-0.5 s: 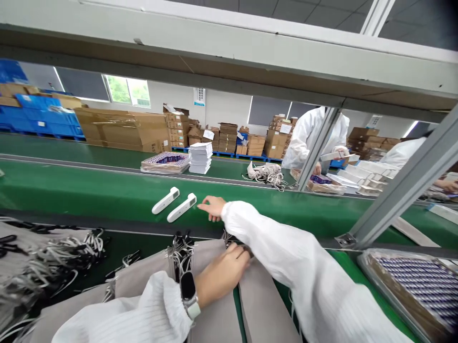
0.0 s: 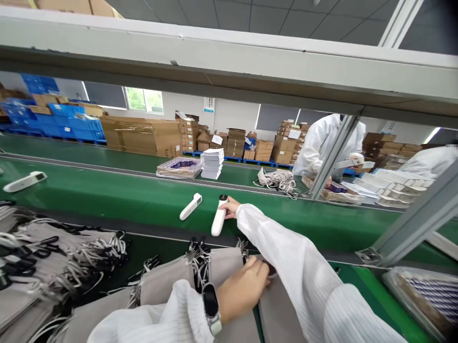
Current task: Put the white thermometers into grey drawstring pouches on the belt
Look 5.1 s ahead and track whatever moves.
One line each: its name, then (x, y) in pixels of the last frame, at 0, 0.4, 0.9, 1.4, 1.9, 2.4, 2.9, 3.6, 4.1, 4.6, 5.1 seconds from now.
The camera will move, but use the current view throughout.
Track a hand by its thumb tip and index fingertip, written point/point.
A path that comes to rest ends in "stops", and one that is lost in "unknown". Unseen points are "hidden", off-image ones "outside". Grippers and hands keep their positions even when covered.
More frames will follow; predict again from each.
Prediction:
white thermometer: (220, 216) (328, 227) hidden hidden hidden hidden hidden hidden hidden hidden hidden
white thermometer: (191, 206) (191, 206) (191, 206) (191, 206) (191, 206) (191, 206) (260, 213) (304, 216) (322, 238) (326, 243) hidden
grey drawstring pouch: (322, 326) (351, 334) hidden (417, 328) (359, 330) (300, 227) (339, 232) stops
grey drawstring pouch: hidden hidden (345, 329) (345, 329) (345, 329) (345, 329) (300, 320) (302, 324) (312, 335) (311, 336) (296, 324)
right hand: (218, 207)/(221, 200) (282, 199)/(280, 190) (271, 227)/(265, 248) (265, 218)/(267, 218) (281, 279)/(254, 254) (293, 218)/(299, 209) (248, 222)/(252, 218) (275, 206)/(281, 197) (281, 222)/(286, 214) (292, 211)/(293, 204) (269, 233)/(263, 253)

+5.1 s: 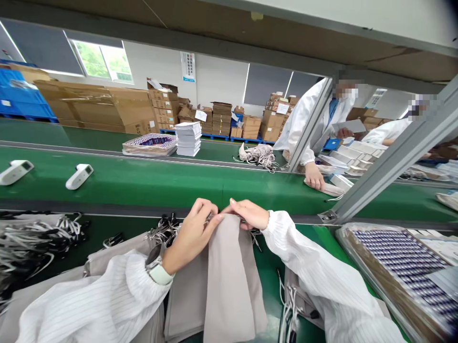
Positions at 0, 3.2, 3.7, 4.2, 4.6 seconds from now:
grey drawstring pouch: (228, 281) (315, 194) stops
grey drawstring pouch: (254, 286) (238, 258) (237, 258) (236, 266) (244, 276)
right hand: (229, 203)/(226, 223) (228, 221)/(230, 219) (227, 218)/(232, 219) (224, 222)/(227, 221) (225, 228)/(228, 225)

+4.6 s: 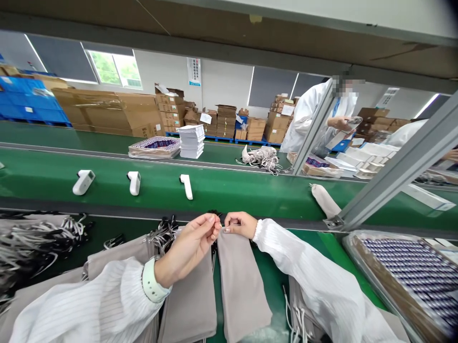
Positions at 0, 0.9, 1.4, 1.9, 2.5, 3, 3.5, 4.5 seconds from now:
white thermometer: (187, 186) (192, 182) (231, 185) (243, 204) hidden hidden hidden hidden
white thermometer: (135, 182) (135, 182) (135, 182) (135, 182) (135, 182) (135, 182) (135, 182) (236, 191)
grey drawstring pouch: (242, 284) (228, 279) (238, 285) (240, 289) (222, 293) (234, 283) (266, 201) (311, 198)
left hand: (217, 218)/(218, 222) (231, 254)/(228, 254) (225, 238)/(224, 247) (223, 234)/(225, 240) (220, 229)/(219, 236) (224, 229)/(233, 221) (232, 245)/(234, 250) (226, 233)/(227, 235)
right hand: (224, 232)/(228, 229) (198, 188)/(200, 181) (245, 180)/(253, 164) (260, 196)/(269, 181) (241, 200)/(240, 214) (223, 244)/(218, 231) (260, 195)/(264, 185) (237, 185)/(245, 168)

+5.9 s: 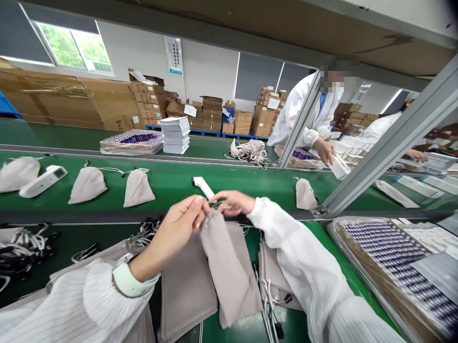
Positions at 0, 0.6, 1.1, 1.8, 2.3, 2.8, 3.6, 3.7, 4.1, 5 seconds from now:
white thermometer: (204, 188) (204, 188) (214, 189) (187, 186) hidden hidden hidden hidden hidden hidden
grey drawstring pouch: (225, 267) (252, 185) (306, 195) stops
grey drawstring pouch: (247, 267) (231, 270) (231, 272) (219, 266) (214, 273) (229, 243) (253, 193) (280, 194) stops
grey drawstring pouch: hidden hidden hidden hidden hidden (216, 261) (226, 258) (227, 259) (230, 264) (230, 270)
left hand: (204, 198)/(209, 215) (224, 230)/(226, 227) (224, 231)/(219, 233) (221, 218)/(224, 222) (219, 215)/(218, 222) (221, 208)/(218, 225) (214, 220)/(213, 221) (213, 219)/(210, 220) (211, 229)/(205, 224) (218, 225)/(215, 225)
right hand: (219, 203)/(213, 207) (252, 182)/(260, 172) (224, 197)/(226, 182) (230, 173)/(235, 162) (218, 196)/(218, 214) (246, 170)/(248, 180) (257, 184)/(261, 169) (245, 184)/(242, 174) (215, 231)/(211, 220) (219, 230)/(223, 221)

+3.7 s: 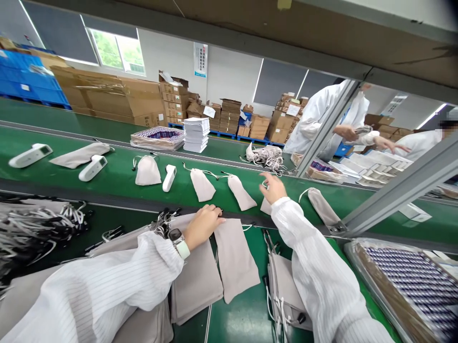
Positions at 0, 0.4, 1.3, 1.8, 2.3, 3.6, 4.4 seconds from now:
white thermometer: (169, 177) (169, 177) (169, 177) (169, 177) (216, 178) (211, 208) hidden
grey drawstring pouch: (236, 259) (238, 266) (239, 271) (231, 284) (225, 264) (226, 276) (227, 264)
left hand: (226, 218)/(222, 219) (223, 228)/(218, 222) (231, 225)/(228, 224) (236, 232)/(228, 243) (234, 230)/(232, 236) (233, 225)/(227, 233) (229, 211)/(229, 213)
right hand: (259, 188)/(257, 178) (227, 230)/(223, 219) (231, 230)/(235, 222) (224, 186)/(223, 191) (219, 180)/(223, 170) (248, 210)/(253, 197) (240, 203)/(236, 210)

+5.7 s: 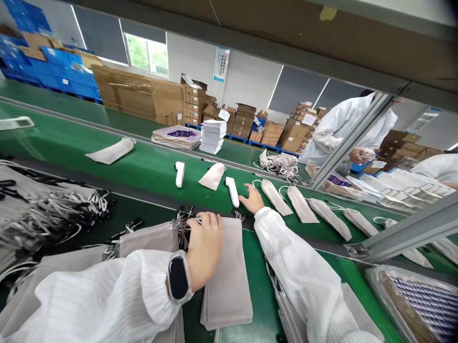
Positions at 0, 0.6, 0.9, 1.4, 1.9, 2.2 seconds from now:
white thermometer: (233, 191) (240, 195) (252, 194) stops
left hand: (212, 229)/(219, 217) (224, 226)/(224, 223) (224, 225)/(227, 222) (223, 226)/(225, 222) (230, 226)/(227, 229) (237, 224)/(233, 225)
right hand: (242, 197)/(247, 184) (237, 194)/(244, 184) (252, 192)/(257, 182) (253, 190)/(259, 171) (256, 186)/(263, 170) (258, 185)/(263, 171)

